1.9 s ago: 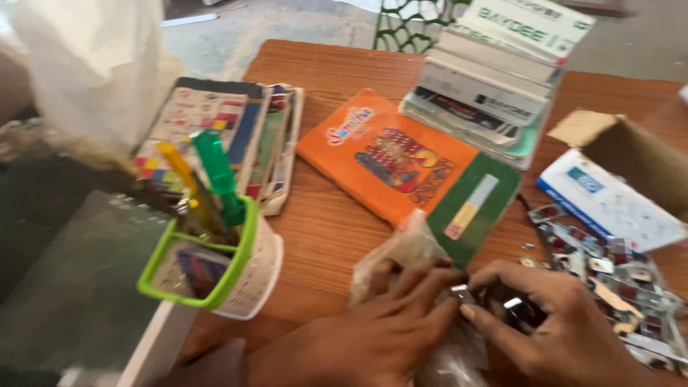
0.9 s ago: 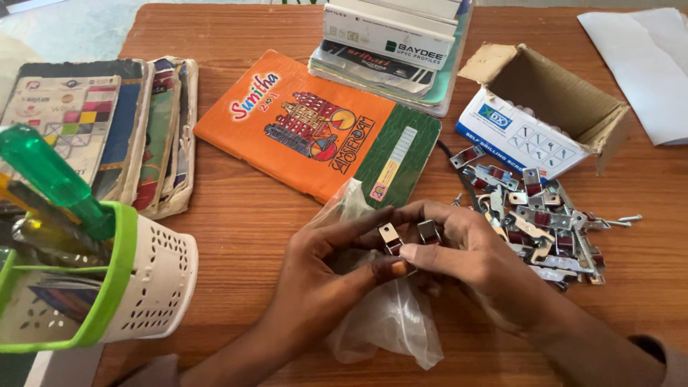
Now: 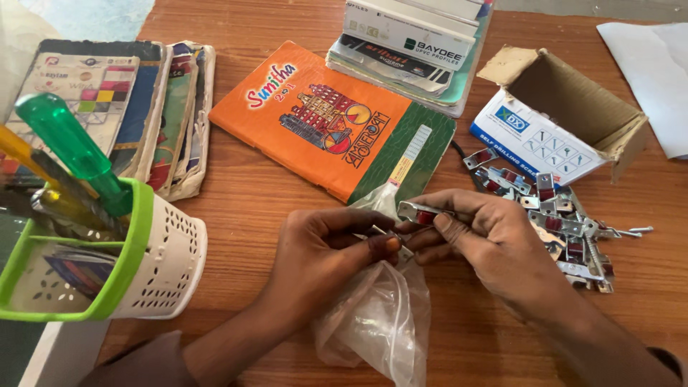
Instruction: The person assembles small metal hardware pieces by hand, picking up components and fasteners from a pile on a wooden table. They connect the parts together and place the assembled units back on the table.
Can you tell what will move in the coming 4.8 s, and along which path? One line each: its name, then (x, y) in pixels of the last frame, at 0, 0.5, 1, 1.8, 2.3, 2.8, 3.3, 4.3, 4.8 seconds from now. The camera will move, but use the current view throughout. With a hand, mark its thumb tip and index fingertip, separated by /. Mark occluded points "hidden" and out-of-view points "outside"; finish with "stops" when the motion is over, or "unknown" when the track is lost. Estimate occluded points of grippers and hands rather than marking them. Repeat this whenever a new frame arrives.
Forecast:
clear plastic bag: (376, 306) (341, 305) (342, 317) (366, 325) stops
metal roller bracket with red wheel: (391, 239) (378, 231) (373, 235) (378, 236) (395, 236) (396, 246) (396, 256) (408, 260) (407, 256)
metal roller bracket with red wheel: (424, 214) (394, 213) (384, 227) (381, 222) (391, 225) (390, 231) (396, 240) (399, 250) (399, 247)
left hand: (390, 243)/(396, 228) (350, 220)/(364, 214) (349, 212)/(366, 215) (356, 227)/(369, 210) (383, 250)/(393, 210) (378, 242)/(392, 237) (379, 244)/(397, 254) (397, 274)/(406, 268) (392, 264)/(401, 266)
right hand: (439, 219)/(414, 208) (412, 225)/(397, 211) (406, 235)/(394, 218) (401, 235)/(403, 231) (422, 243)/(429, 242) (414, 244)/(407, 228) (418, 249)/(413, 237) (428, 252)/(419, 245) (425, 252)/(414, 231)

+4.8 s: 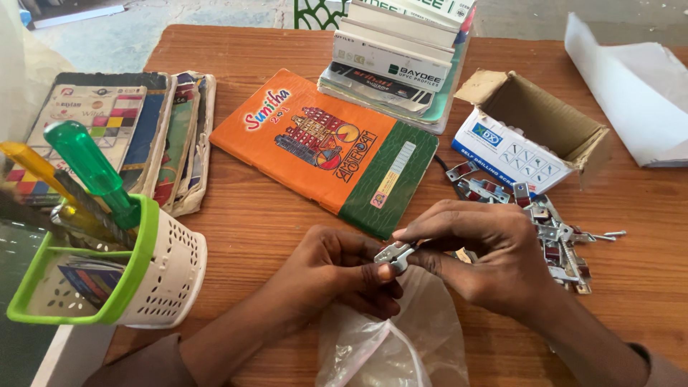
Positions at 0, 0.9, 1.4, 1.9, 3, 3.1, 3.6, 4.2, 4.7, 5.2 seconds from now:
clear plastic bag: (392, 339) (360, 340) (321, 284) (227, 297) (245, 344) stops
metal roller bracket with red wheel: (398, 261) (379, 242) (246, 218) (326, 234) (344, 224) (345, 224) (354, 236) (360, 247) (362, 250) (365, 254)
metal roller bracket with red wheel: (390, 253) (374, 233) (241, 195) (321, 227) (340, 218) (340, 217) (348, 229) (354, 240) (357, 242) (359, 246)
long silver screw: hidden hidden outside outside hidden hidden hidden (388, 239) (382, 250) (380, 260)
left hand: (385, 268)/(393, 271) (368, 249)/(381, 254) (201, 264)/(259, 236) (318, 245)/(330, 247) (337, 236)/(347, 239) (337, 237)/(347, 238) (340, 251)/(355, 250) (346, 259)/(363, 258) (348, 260)/(368, 266) (351, 265)/(371, 272)
right hand: (414, 257)/(403, 238) (404, 369)/(381, 342) (334, 286)/(335, 280) (307, 343)/(294, 331) outside/(363, 385) (371, 385)/(363, 376) (414, 237)/(416, 228) (402, 248)/(402, 239) (398, 259)/(402, 260) (397, 267)/(396, 270)

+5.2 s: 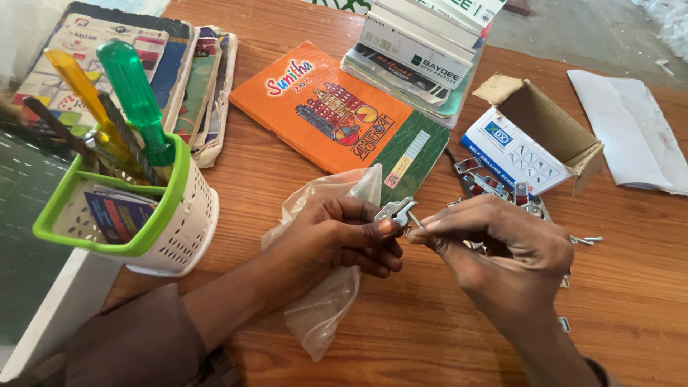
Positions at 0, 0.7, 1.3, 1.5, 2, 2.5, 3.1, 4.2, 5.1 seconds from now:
metal roller bracket with red wheel: (397, 216) (397, 221) (396, 228) (399, 232) (403, 239) (405, 249) (406, 249) (403, 237) (390, 233)
metal roller bracket with red wheel: (392, 209) (393, 214) (391, 221) (394, 225) (398, 230) (400, 240) (401, 240) (401, 227) (388, 223)
long silver screw: (415, 220) (414, 222) (410, 230) (416, 234) (421, 240) (425, 251) (415, 230) (417, 217) (404, 221)
left hand: (385, 223)/(398, 234) (385, 230)/(397, 239) (387, 238)/(393, 247) (390, 242)/(394, 252) (392, 247)/(398, 255) (396, 257)/(398, 268) (395, 262)/(398, 264) (394, 244)/(408, 235) (390, 240)/(400, 229)
right hand: (431, 227)/(434, 227) (432, 227)/(435, 225) (417, 237)/(419, 202) (419, 240)/(422, 214) (423, 250)/(427, 215) (430, 260)/(430, 228) (423, 245)/(425, 219) (432, 230)/(429, 219) (434, 234)/(434, 210)

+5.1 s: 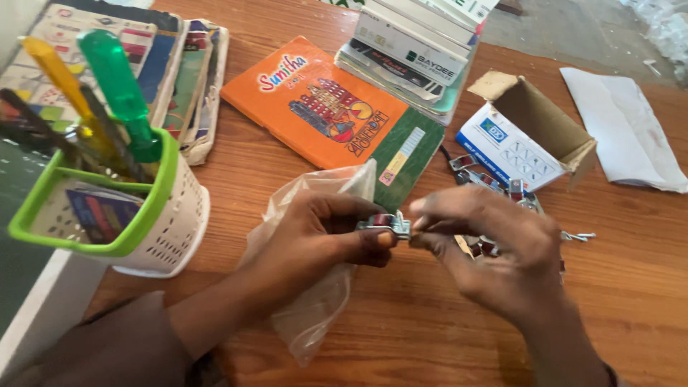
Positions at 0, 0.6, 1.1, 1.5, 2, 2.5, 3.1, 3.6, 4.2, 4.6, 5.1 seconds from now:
metal roller bracket with red wheel: (385, 231) (374, 216) (378, 230) (379, 233) (380, 234) (378, 238) (377, 241) (369, 242) (366, 244) (361, 243) (356, 243)
metal roller bracket with red wheel: (383, 221) (374, 209) (377, 223) (378, 228) (380, 228) (379, 234) (378, 236) (370, 238) (367, 240) (361, 239) (356, 240)
long silver screw: (399, 219) (389, 207) (395, 224) (397, 229) (398, 232) hidden hidden (387, 242) (384, 242) (376, 241) (373, 244)
metal roller bracket with red wheel: hidden hidden hidden (489, 188) (491, 196) (420, 245) (419, 242) (413, 237) (401, 245) (392, 246) (385, 246)
left hand: (384, 238)/(395, 227) (379, 226)/(378, 219) (383, 239)/(385, 226) (386, 244)/(388, 228) (371, 242)/(383, 226) (376, 248)/(383, 234) (376, 249)/(381, 237) (365, 250)/(370, 238) (360, 252)/(360, 242) (353, 252)/(351, 244) (354, 255)/(351, 246)
right hand: (429, 232)/(429, 208) (486, 217)/(488, 194) (482, 185)/(485, 173) (477, 187)/(483, 176) (491, 196)/(480, 198) (427, 246)/(416, 234) (438, 242)/(430, 232) (428, 240)/(421, 230) (413, 246)/(405, 237) (404, 249)/(397, 240) (399, 259)/(389, 227)

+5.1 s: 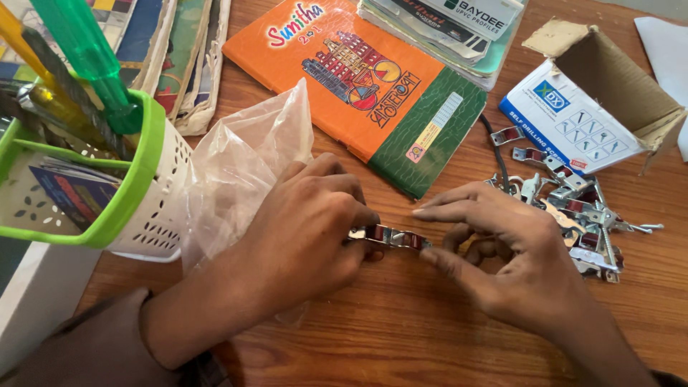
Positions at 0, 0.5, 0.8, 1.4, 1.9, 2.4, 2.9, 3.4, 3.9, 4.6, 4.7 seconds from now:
metal roller bracket with red wheel: (375, 235) (373, 238) (378, 241) (383, 252) (384, 269) (384, 269) (381, 264) stops
metal roller bracket with red wheel: (375, 231) (373, 234) (378, 237) (384, 248) (387, 265) (386, 265) (383, 260) stops
long silver screw: (396, 238) (399, 245) (401, 250) (406, 259) (411, 278) (409, 277) (407, 272) (405, 267) (405, 272) hidden hidden
metal roller bracket with red wheel: (411, 241) (414, 245) (417, 250) (422, 255) (426, 280) (424, 282) (421, 277) (421, 273) (420, 279) stops
metal roller bracket with red wheel: (506, 135) (506, 135) (506, 135) (506, 135) (509, 155) (509, 169) (417, 216) (417, 228) (431, 225) (420, 255) (419, 255)
left hand: (372, 249)/(369, 238) (372, 255)/(369, 239) (371, 255)/(374, 240) (378, 275)/(379, 254) (373, 284)/(385, 269) (375, 289)/(382, 274) (371, 285)/(379, 269) (376, 285)/(378, 263) (369, 283)/(377, 267) (364, 275)/(379, 258) (363, 275)/(378, 258)
right hand: (427, 255)/(417, 217) (414, 256)/(408, 233) (417, 260)/(409, 238) (503, 164)/(508, 138) (502, 161)/(499, 145) (541, 165)/(535, 161) (451, 241)/(440, 232) (430, 237)/(431, 211) (442, 240)/(421, 217) (441, 265)/(415, 255) (440, 265)/(414, 255)

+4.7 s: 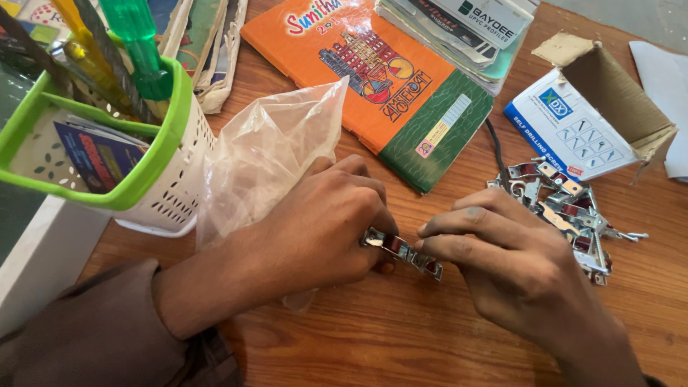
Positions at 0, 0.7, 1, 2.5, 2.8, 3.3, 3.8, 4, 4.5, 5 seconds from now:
metal roller bracket with red wheel: (391, 247) (388, 245) (387, 244) (399, 247) (399, 243) (389, 232) (392, 230) (389, 229) (402, 241) (401, 240)
metal roller bracket with red wheel: (393, 243) (390, 241) (389, 240) (400, 243) (400, 240) (390, 229) (393, 226) (390, 226) (403, 238) (402, 237)
metal roller bracket with red wheel: (430, 264) (428, 263) (428, 261) (439, 260) (439, 258) (423, 248) (423, 240) (427, 246) (437, 262) (437, 262)
metal roller bracket with red wheel: (423, 245) (422, 253) (417, 251) (428, 229) (430, 227) (419, 219) (423, 216) (421, 217) (437, 225) (433, 225)
left hand: (373, 256)/(388, 242) (374, 255)/(387, 243) (374, 254)/(388, 242) (399, 263)/(392, 248) (393, 255)/(394, 242) (387, 255)/(381, 234) (384, 251)/(380, 233) (381, 252)/(381, 234) (393, 256)/(390, 245) (398, 261)/(390, 242)
right hand: (450, 249)/(428, 237) (453, 247)/(430, 232) (444, 248)/(420, 232) (524, 198)/(523, 179) (526, 198)/(523, 178) (500, 182)/(496, 166) (464, 233)/(451, 225) (445, 239)/(426, 225) (455, 274)/(446, 244) (454, 255)/(445, 231)

